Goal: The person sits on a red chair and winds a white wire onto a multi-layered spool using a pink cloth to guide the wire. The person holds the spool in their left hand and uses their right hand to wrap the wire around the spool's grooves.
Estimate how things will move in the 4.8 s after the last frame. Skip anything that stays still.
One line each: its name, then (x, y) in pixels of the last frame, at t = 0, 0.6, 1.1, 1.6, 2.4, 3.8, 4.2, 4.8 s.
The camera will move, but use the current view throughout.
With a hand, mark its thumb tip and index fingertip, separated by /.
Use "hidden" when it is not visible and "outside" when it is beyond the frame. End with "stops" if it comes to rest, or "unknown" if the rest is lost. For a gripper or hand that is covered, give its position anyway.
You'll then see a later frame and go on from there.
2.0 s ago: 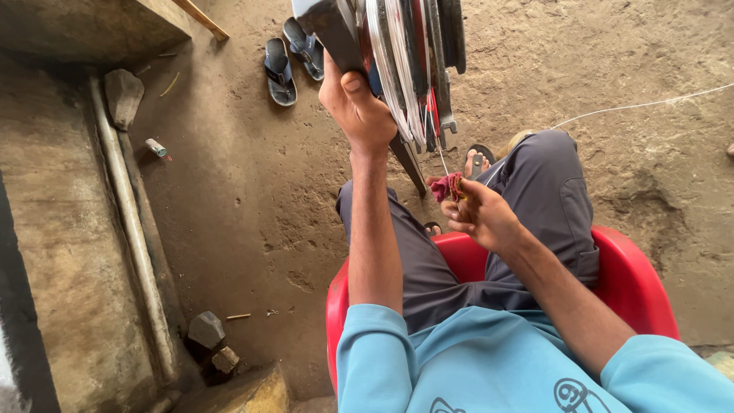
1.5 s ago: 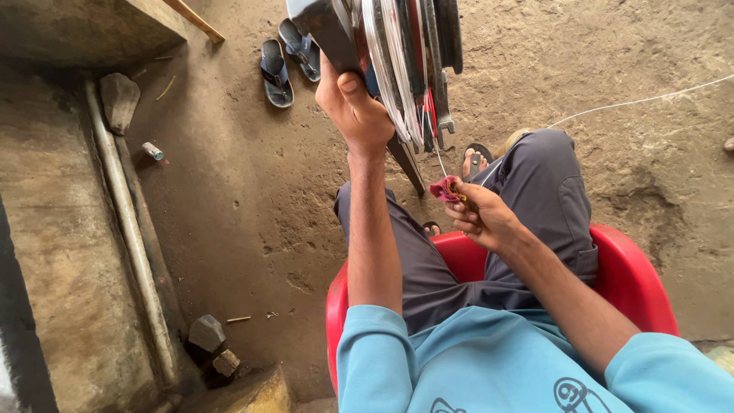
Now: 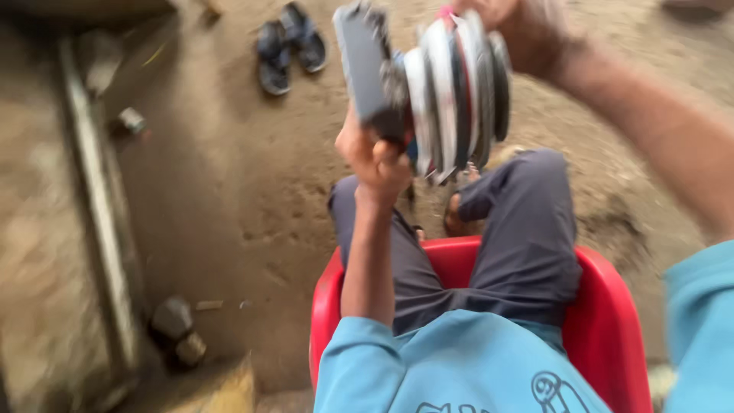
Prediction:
multi-groove metal spool on stand: (436, 98) (406, 75) (443, 103) (412, 102) (416, 115) (432, 100) (423, 118) (374, 97)
pink cloth: hidden (426, 182) (524, 186) (428, 14) (463, 247) (533, 247) outside (449, 20)
white wire: hidden (647, 221) (482, 176) (535, 190) (623, 212) outside (458, 27) (618, 136)
left hand: (385, 150)/(401, 111) (347, 106)/(365, 56) (382, 124)/(401, 74) (364, 157)/(380, 140) (353, 148)/(377, 102) (372, 121)/(394, 72) (364, 157)/(387, 112) (316, 131)/(344, 88)

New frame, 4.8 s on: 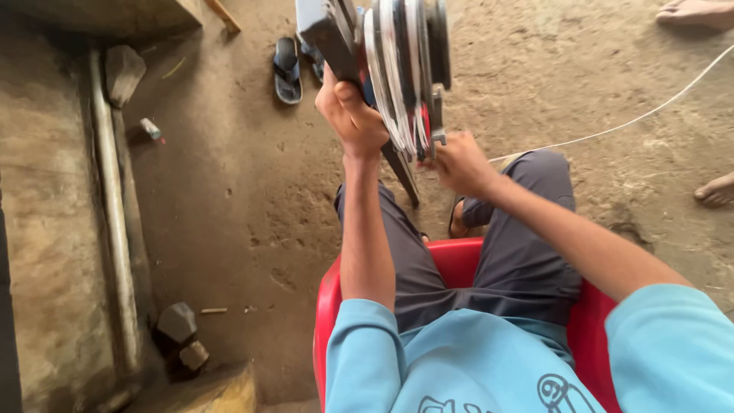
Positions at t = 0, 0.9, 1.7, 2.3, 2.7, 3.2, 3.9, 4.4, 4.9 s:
multi-groove metal spool on stand: (392, 67) (429, 97) (417, 69) (452, 103) (425, 78) (449, 91) (402, 96) (419, 80) (441, 102)
pink cloth: (463, 7) (445, 41) (476, 223) (465, 37) (485, 62) (526, 112) (487, 172) (466, 205) outside
white wire: (619, 126) (640, 66) (665, 189) (642, 137) (632, 116) (485, 123) (571, 134) (698, 213) (670, 93)
left hand: (340, 90)/(365, 62) (374, 135)/(390, 125) (359, 91)/(383, 56) (393, 144)/(411, 119) (372, 108)/(394, 81) (393, 124)/(412, 89) (355, 129)/(382, 117) (367, 106)/(386, 62) (382, 138)/(402, 116)
right hand: (433, 157)/(429, 162) (441, 41)/(448, 37) (488, 221)/(485, 237) (475, 43)/(475, 39) (447, 171)/(440, 169) (551, 104)/(528, 128) (451, 146)/(444, 141) (485, 213)/(472, 223) outside

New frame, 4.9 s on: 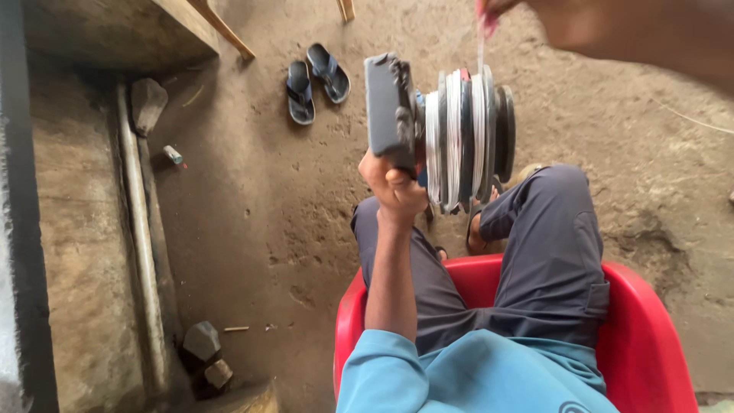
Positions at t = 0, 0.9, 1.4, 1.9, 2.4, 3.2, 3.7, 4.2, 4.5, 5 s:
multi-groove metal spool on stand: (451, 135) (449, 130) (441, 160) (404, 121) (429, 108) (397, 117) (426, 124) (449, 167) (413, 138) (431, 122)
pink cloth: (486, 16) (524, 241) (451, 82) (479, 129) (532, 220) (496, 230) (480, 235) (459, 85) (465, 135) (476, 226)
white wire: (694, 120) outside (457, 101) (624, 153) (493, 196) (621, 169) outside (461, 103) (632, 191) outside
left hand: (393, 176)/(412, 148) (395, 158)/(414, 116) (394, 194)/(415, 171) (365, 152)/(381, 139) (369, 147)/(390, 102) (354, 160)/(379, 148) (373, 148)/(397, 113) (394, 204)/(411, 173) (374, 177)/(391, 169) (382, 152)/(402, 116)
right hand: (507, 21)/(501, 27) (534, 245)/(522, 254) (468, 77)/(466, 75) (457, 203)/(453, 203) (529, 214)/(515, 234) (459, 174)/(446, 169) (495, 237)/(486, 250) (471, 86)/(477, 78) (450, 165)/(448, 161) (485, 232)/(477, 244)

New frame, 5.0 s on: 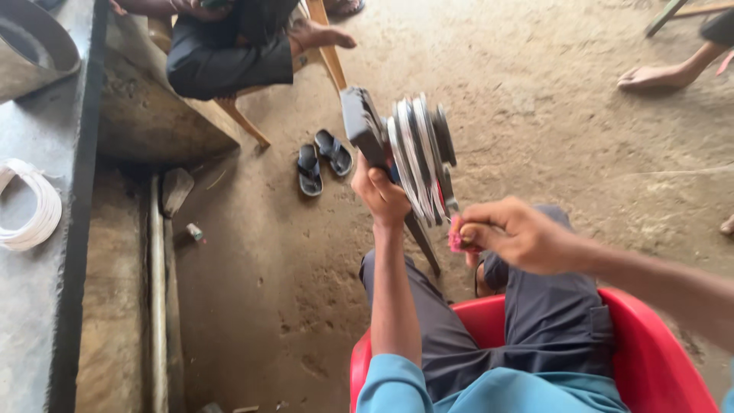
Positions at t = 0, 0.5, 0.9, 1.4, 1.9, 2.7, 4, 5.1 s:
multi-groove metal spool on stand: (411, 153) (444, 202) (406, 183) (406, 141) (418, 180) (402, 155) (430, 164) (419, 164)
pink cloth: (458, 235) (451, 127) (458, 178) (466, 239) (431, 111) (450, 234) (439, 113) hidden
white wire: (677, 173) (455, 147) (605, 209) (454, 219) (427, 125) hidden (603, 81) hidden
left hand: (372, 176)/(388, 152) (399, 236)/(412, 207) (392, 196)/(389, 197) (367, 163)/(385, 141) (376, 206)/(388, 184) (367, 183)/(384, 155) (379, 202)/(392, 164) (371, 201)/(387, 169)
right hand: (465, 239)/(461, 251) (469, 128)/(468, 121) (449, 208)/(447, 205) (470, 243)/(467, 249) (442, 109)/(444, 103) (465, 233)/(460, 244) (443, 131)/(452, 117) (442, 180)/(432, 175)

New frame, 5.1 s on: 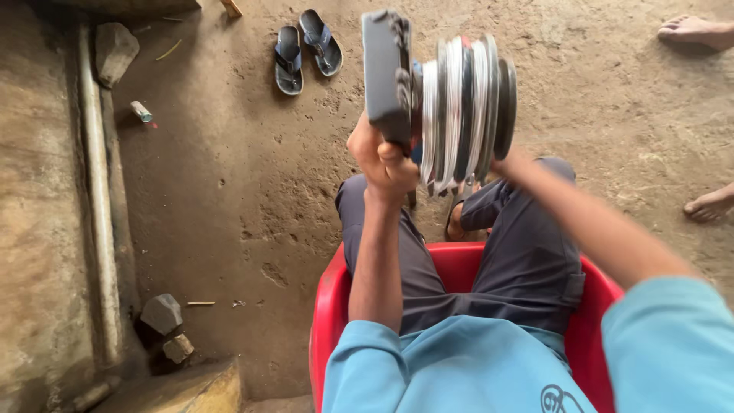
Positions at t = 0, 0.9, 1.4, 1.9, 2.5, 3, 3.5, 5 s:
multi-groove metal spool on stand: (452, 109) (443, 102) (390, 125) (390, 101) (382, 110) (391, 107) (451, 107) (484, 187)
pink cloth: hidden (484, 18) (460, 132) (447, 193) (434, 148) (448, 184) (476, 251) (612, 276)
white wire: hidden (483, 43) (604, 163) (623, 205) (586, 184) (600, 187) outside (729, 251)
left hand: (383, 147)/(404, 105) (388, 158)/(397, 138) (347, 159)/(367, 115) (346, 130)/(369, 115) (337, 136)/(357, 121) (345, 133)/(370, 120) (397, 122)/(417, 91) (507, 131)/(448, 154)
right hand: (453, 129)/(442, 121) (496, 38)/(490, 41) (445, 146)/(442, 148) (454, 198)/(444, 192) (436, 151)/(437, 152) (429, 175)/(419, 169) (485, 254)/(474, 261) (620, 285)/(573, 287)

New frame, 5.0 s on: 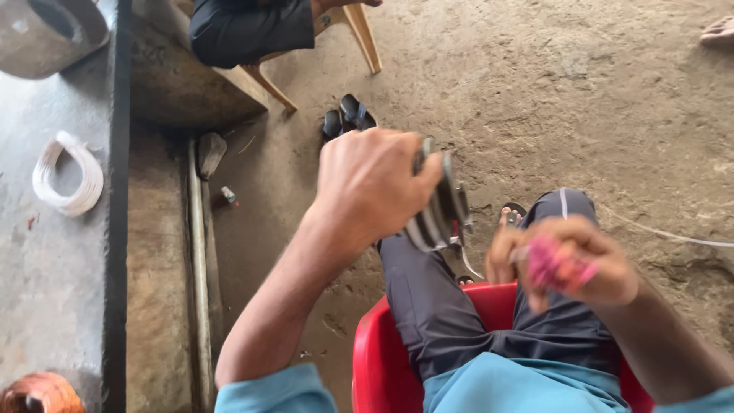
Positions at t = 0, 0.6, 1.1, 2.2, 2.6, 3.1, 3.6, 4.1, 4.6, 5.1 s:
multi-groove metal spool on stand: (434, 201) (423, 181) (416, 170) (419, 175) (420, 177) (422, 171) (422, 168) (422, 168) (423, 168) (407, 154)
pink cloth: (556, 265) (453, 207) hidden (446, 102) (421, 121) (421, 126) (420, 133) (422, 133) (424, 132) hidden
white wire: (654, 231) (540, 122) (491, 143) (575, 151) (574, 127) (490, 191) (575, 147) (592, 132) (592, 129) (580, 144)
left hand: (439, 155)/(403, 179) (410, 135)/(399, 132) (401, 112)/(385, 125) (412, 111)/(406, 121) (413, 114)/(408, 125) (411, 109)/(404, 115) (412, 108)/(406, 111) (410, 105)/(404, 111) (419, 110)/(411, 110) (379, 105)/(371, 79)
right hand: (562, 272)/(525, 278) (452, 205)/(451, 203) (446, 217)/(445, 215) (454, 106)/(446, 109) (429, 115)/(417, 123) (426, 114)/(414, 127) (425, 128)/(418, 142) (433, 144)/(424, 136) (435, 126)/(437, 129) (443, 162)/(444, 155)

